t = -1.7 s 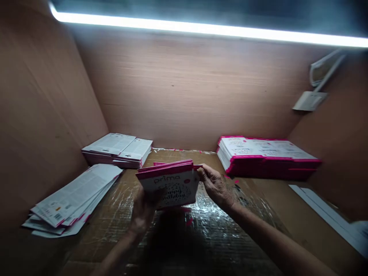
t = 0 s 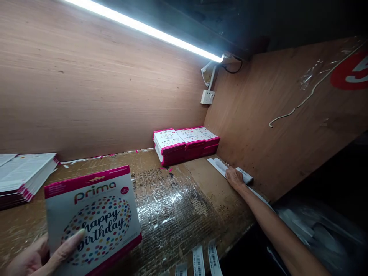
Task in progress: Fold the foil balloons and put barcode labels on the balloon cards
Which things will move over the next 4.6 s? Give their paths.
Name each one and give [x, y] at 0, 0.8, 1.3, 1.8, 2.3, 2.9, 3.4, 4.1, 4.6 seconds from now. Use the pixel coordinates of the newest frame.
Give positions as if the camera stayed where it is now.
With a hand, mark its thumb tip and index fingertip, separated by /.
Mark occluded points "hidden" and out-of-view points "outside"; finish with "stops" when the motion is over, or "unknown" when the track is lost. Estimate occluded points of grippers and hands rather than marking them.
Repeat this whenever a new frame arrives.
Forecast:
bundle of pink and white balloon cards: hidden [99, 238] [73, 257] [63, 238] [85, 238] [97, 238] [101, 225] [95, 243] [101, 240]
white paper strip: [229, 172] [141, 185] [83, 238] [72, 231] [79, 245] [84, 241] [85, 229] [82, 249] [91, 244]
right hand: [223, 174]/[225, 170] [153, 188]/[153, 191] [91, 230]/[106, 235] [104, 219]/[127, 197] [99, 240]/[101, 232] [115, 229]/[115, 224] [118, 218]/[121, 217] [112, 234]/[116, 233] [113, 233]/[120, 233]

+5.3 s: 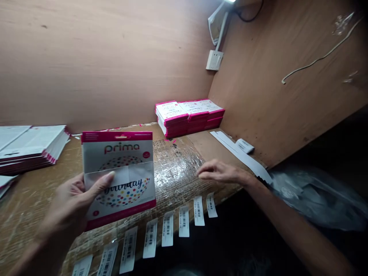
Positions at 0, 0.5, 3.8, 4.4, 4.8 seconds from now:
bundle of pink and white balloon cards: [119, 179] [128, 176] [167, 107] stops
white barcode label: [212, 205] [154, 198] hidden hidden hidden
left hand: [118, 172]/[114, 173] [119, 173]/[116, 172] [37, 216]/[45, 221] outside outside
right hand: [195, 179]/[191, 178] [163, 187]/[168, 187] [178, 146]/[177, 144] outside outside

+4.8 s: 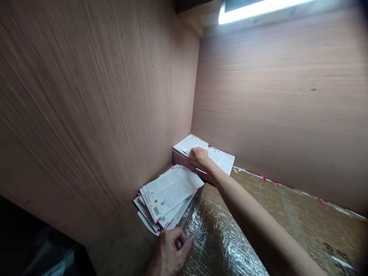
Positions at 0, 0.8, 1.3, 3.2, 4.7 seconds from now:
bundle of pink and white balloon cards: [208, 154] [225, 145] outside outside outside
left hand: [193, 235]/[184, 251] [195, 231]/[186, 240] outside outside outside
right hand: [186, 160]/[192, 156] [251, 157]/[246, 160] unknown

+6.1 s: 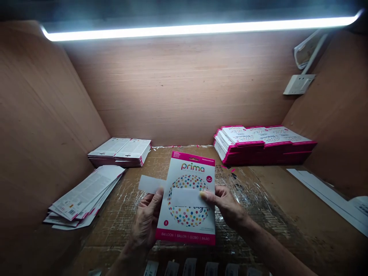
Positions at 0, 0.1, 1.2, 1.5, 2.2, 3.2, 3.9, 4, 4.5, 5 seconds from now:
bundle of pink and white balloon cards: [188, 198] [188, 197] [191, 195] [191, 199] [192, 199] [191, 192] [195, 189] [193, 189] [186, 188] [189, 185]
white paper strip: [187, 197] [187, 195] [194, 195] [194, 198] [194, 198] [198, 195] [201, 193] [196, 191] [188, 188] [190, 184]
white barcode label: outside outside outside outside outside outside [212, 211] [198, 197] [190, 188] [191, 185]
left hand: [167, 190]/[167, 191] [167, 189]/[167, 193] [183, 187]/[185, 185] [180, 188]/[186, 190] [185, 190]/[185, 195] [191, 188]/[185, 187] [190, 184]/[187, 185] [187, 183]/[186, 186] [180, 182]/[181, 184] [183, 179]/[184, 181]
right hand: [203, 194]/[196, 194] [203, 193]/[196, 193] [204, 193]/[203, 202] [203, 195]/[200, 203] [203, 197]/[200, 203] [234, 206]/[225, 205] [220, 206]/[225, 209] [205, 197]/[212, 201] [195, 186]/[203, 194] [192, 182]/[195, 178]

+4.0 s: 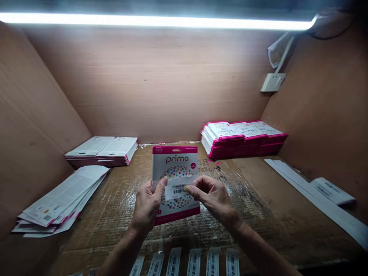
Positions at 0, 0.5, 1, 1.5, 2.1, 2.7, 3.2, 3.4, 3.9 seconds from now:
bundle of pink and white balloon cards: [176, 184] [171, 184] [174, 180] [185, 157] [194, 149] stops
bundle of pink and white balloon cards: hidden hidden hidden [117, 148] [117, 148] [116, 144] [144, 189] [150, 193] [150, 203]
white paper strip: [176, 184] [168, 182] [171, 179] [181, 155] [179, 152] [179, 152] hidden hidden hidden
white barcode label: [178, 189] [172, 183] [173, 179] [183, 155] [180, 152] [180, 152] hidden hidden hidden
left hand: [169, 178]/[170, 181] [163, 177]/[165, 180] [166, 174]/[168, 177] [149, 177]/[144, 172] [96, 204]/[98, 208] [93, 206]/[96, 209] [139, 194]/[141, 185] [140, 202]/[141, 198] [135, 203]/[136, 204]
right hand: [185, 189]/[193, 194] [178, 181]/[186, 188] [175, 177]/[180, 174] [183, 154]/[189, 147] [126, 164]/[128, 155] [124, 143]/[124, 145] [153, 184]/[146, 177] [161, 159]/[156, 154] [128, 170]/[125, 158]

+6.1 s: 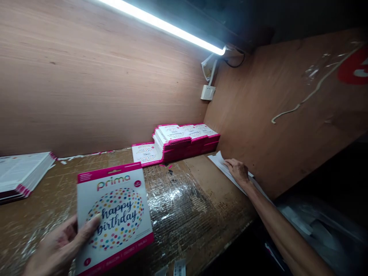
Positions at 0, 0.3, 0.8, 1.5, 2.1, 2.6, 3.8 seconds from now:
bundle of pink and white balloon cards: [114, 217] [119, 223] [102, 232] [102, 215] [119, 224] [118, 223] [118, 228]
white paper strip: [233, 172] [135, 205] [105, 221] [111, 212] [121, 225] [115, 217] [117, 231]
left hand: [111, 213]/[109, 211] [110, 218]/[116, 208] [86, 231]/[99, 217] [81, 225]/[88, 213] [52, 246]/[108, 226] [31, 250]/[90, 240] [100, 237]/[114, 227]
right hand: [225, 162]/[225, 162] [147, 194]/[150, 199] [111, 211]/[120, 217] [127, 203]/[134, 205] [134, 222]/[131, 216] [132, 212]/[132, 213] [129, 226]/[131, 223]

